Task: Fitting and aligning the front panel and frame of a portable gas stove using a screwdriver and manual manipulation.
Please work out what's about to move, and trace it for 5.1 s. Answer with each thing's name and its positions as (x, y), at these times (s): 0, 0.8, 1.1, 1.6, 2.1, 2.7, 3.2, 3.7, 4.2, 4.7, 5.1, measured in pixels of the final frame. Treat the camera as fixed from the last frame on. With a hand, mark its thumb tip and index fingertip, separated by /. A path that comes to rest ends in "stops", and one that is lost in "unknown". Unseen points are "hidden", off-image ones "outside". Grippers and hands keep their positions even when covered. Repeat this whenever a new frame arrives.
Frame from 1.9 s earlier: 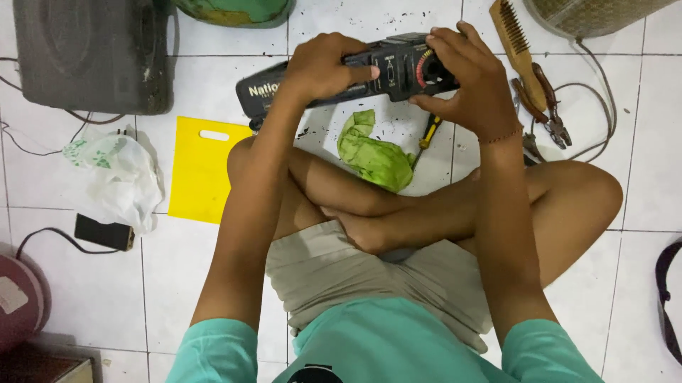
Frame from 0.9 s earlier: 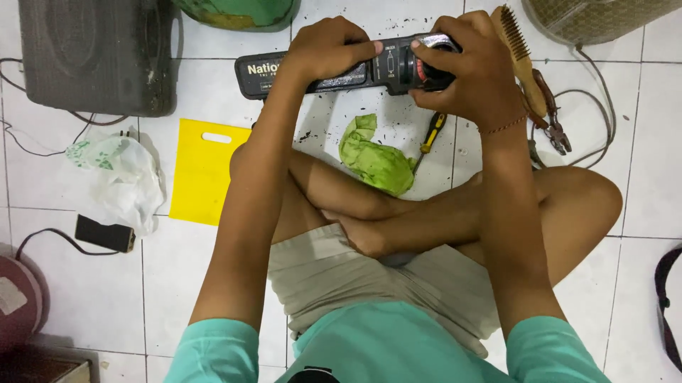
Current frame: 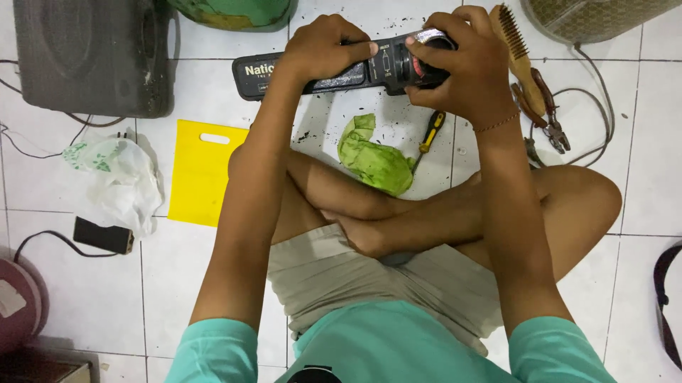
black portable gas stove body: (343, 70) (348, 69) (349, 65) (349, 65) (350, 64) (349, 63) (349, 68) (352, 69) (349, 68) (344, 60) (343, 52)
black front panel with red dial markings: (410, 62) (414, 58) (416, 58) (417, 60) (418, 58) (418, 56) (418, 59) (420, 59) (417, 61) (413, 49) (412, 37)
left hand: (370, 52)/(364, 48) (379, 49)/(367, 48) (381, 47)/(365, 45) (382, 47)/(367, 45) (383, 45)/(365, 43) (385, 44)/(362, 44) (392, 45)/(356, 58) (394, 44)/(352, 65) (390, 57)/(354, 57) (381, 58)/(355, 36) (380, 44)/(355, 17)
right hand: (413, 81)/(406, 48) (416, 89)/(415, 36) (455, 46)/(477, 26) (444, 65)/(433, 49) (449, 58)/(426, 54) (445, 56)/(425, 35) (446, 51)/(423, 53) (468, 65)/(473, 58) (422, 96)/(436, 27) (439, 93)/(439, 14) (466, 68)/(455, 12)

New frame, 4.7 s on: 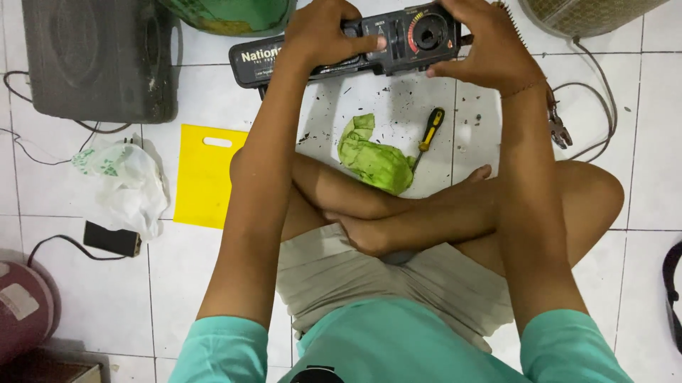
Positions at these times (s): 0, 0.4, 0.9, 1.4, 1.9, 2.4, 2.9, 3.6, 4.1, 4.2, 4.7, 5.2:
black portable gas stove body: (343, 50) (341, 42) (339, 46) (342, 50) (339, 58) (346, 77) (354, 77) (351, 80) (334, 94) (328, 96) (323, 78) (319, 61)
black front panel with red dial markings: (410, 37) (409, 25) (406, 36) (408, 41) (407, 50) (398, 119) (402, 130) (402, 130) (395, 96) (393, 87) (390, 64) (386, 42)
left hand: (379, 48)/(353, 28) (378, 33)/(353, 9) (374, 45)/(351, 23) (373, 31)/(357, 33) (377, 32)/(360, 37) (374, 130)/(365, 103) (378, 143)/(369, 112) (382, 142)/(381, 108) (372, 110)/(360, 90) (371, 100)/(355, 84) (366, 78)/(352, 61) (365, 56)/(351, 20)
right hand: (436, 79)/outside (463, 54)/outside (444, 65)/outside (445, 30)/(443, 1) (452, 23)/(443, 10) (433, 108)/(433, 87) (418, 149)/(433, 90) (412, 149)/(443, 85) (415, 124)/(437, 88) (420, 114)/(438, 83) (420, 95)/(436, 67) (418, 81)/(434, 51)

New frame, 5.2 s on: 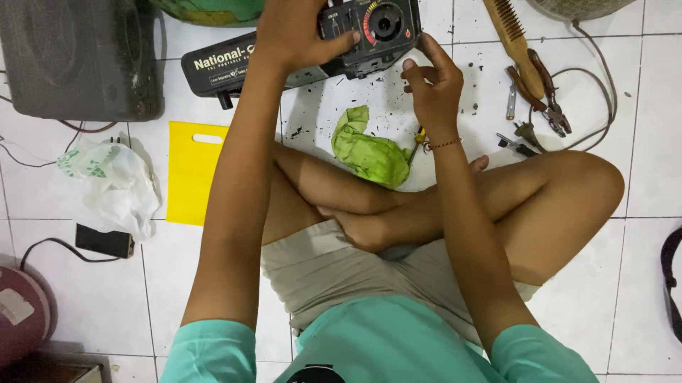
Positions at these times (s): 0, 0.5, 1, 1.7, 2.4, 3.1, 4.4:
black front panel with red dial markings: (371, 26) (367, 17) (366, 12) (367, 16) (363, 29) (365, 26) (366, 20)
left hand: (350, 42)/(334, 4) (365, 47)/outside (365, 39)/outside (349, 50)/outside (351, 72)/outside (343, 83)/(321, 19) (356, 70)/(322, 7)
right hand: (405, 66)/(421, 33) (410, 45)/(420, 5) (390, 38)/(412, 2) (406, 28)/(415, 4) (403, 40)/(413, 14) (394, 50)/outside (402, 32)/outside

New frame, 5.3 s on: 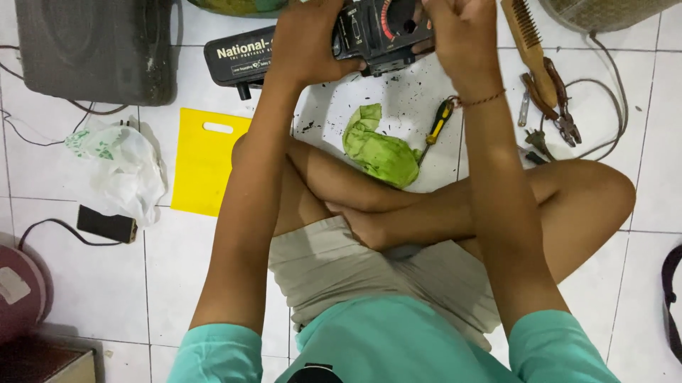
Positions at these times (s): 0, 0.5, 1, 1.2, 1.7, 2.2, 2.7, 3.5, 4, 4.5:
black front panel with red dial markings: (387, 21) (393, 22) (415, 21) (426, 45) (393, 73) (394, 70) (392, 73) (387, 73) stops
left hand: (356, 65)/outside (358, 73)/(346, 16) (359, 69)/(348, 9) (361, 68)/(346, 14) (360, 58)/(347, 10) (363, 63)/(349, 4) (365, 59)/(347, 18) stops
right hand: outside/(418, 2) outside (473, 4)/outside (463, 41)/(457, 25) (418, 89)/(422, 92) (416, 85)/(437, 88) (415, 88)/(439, 88) (415, 92)/(423, 100) (410, 94)/(425, 101) (410, 94)/(432, 92)

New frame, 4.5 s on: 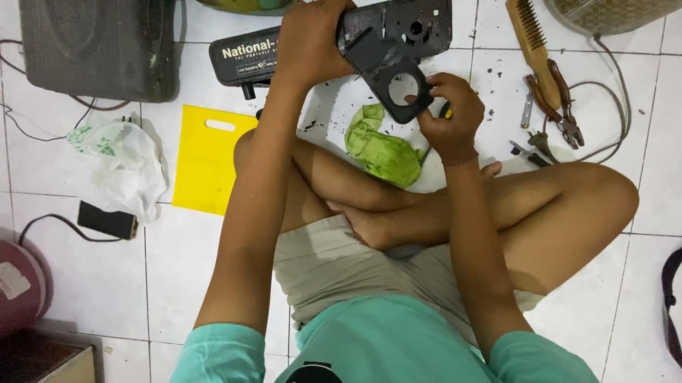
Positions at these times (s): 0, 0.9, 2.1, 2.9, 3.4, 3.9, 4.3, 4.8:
black front panel with red dial markings: (389, 74) (389, 75) (361, 109) (417, 99) (412, 98) (417, 101) (415, 95) (396, 101)
left hand: (366, 54)/(351, 16) (370, 53)/(352, 9) (366, 74)/(352, 8) (365, 71)/(352, 7) (366, 68)/outside stops
right hand: (413, 93)/(435, 92) (413, 94)/(425, 106) (394, 133)/(401, 137) (447, 95)/(466, 83) (451, 94)/(454, 83) (453, 101)/(452, 88) (466, 101)/(460, 86) (432, 123)/(429, 124)

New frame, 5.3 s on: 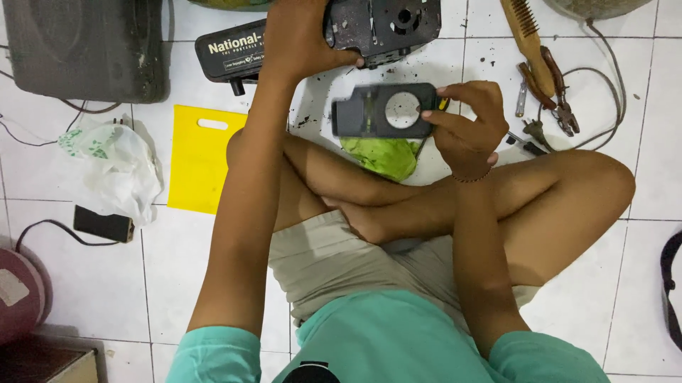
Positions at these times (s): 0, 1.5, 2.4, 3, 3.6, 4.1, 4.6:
black portable gas stove body: (319, 34) (317, 43) (322, 64) (317, 40) stops
black front panel with red dial markings: (385, 111) (473, 12) (450, 70) (404, 82) (399, 70) (405, 32) (393, 29)
left hand: (355, 63)/outside (355, 73)/(337, 15) (354, 81)/(343, 38) (350, 50)/(337, 18) (357, 56)/(335, 18) (355, 65)/(338, 15) (356, 66)/(340, 16)
right hand: (432, 112)/(424, 113) (511, 9)/outside outside/(439, 14) (435, 109)/(448, 109) (432, 99)/(444, 103) (454, 27)/(454, 9) (433, 17)/(434, 9)

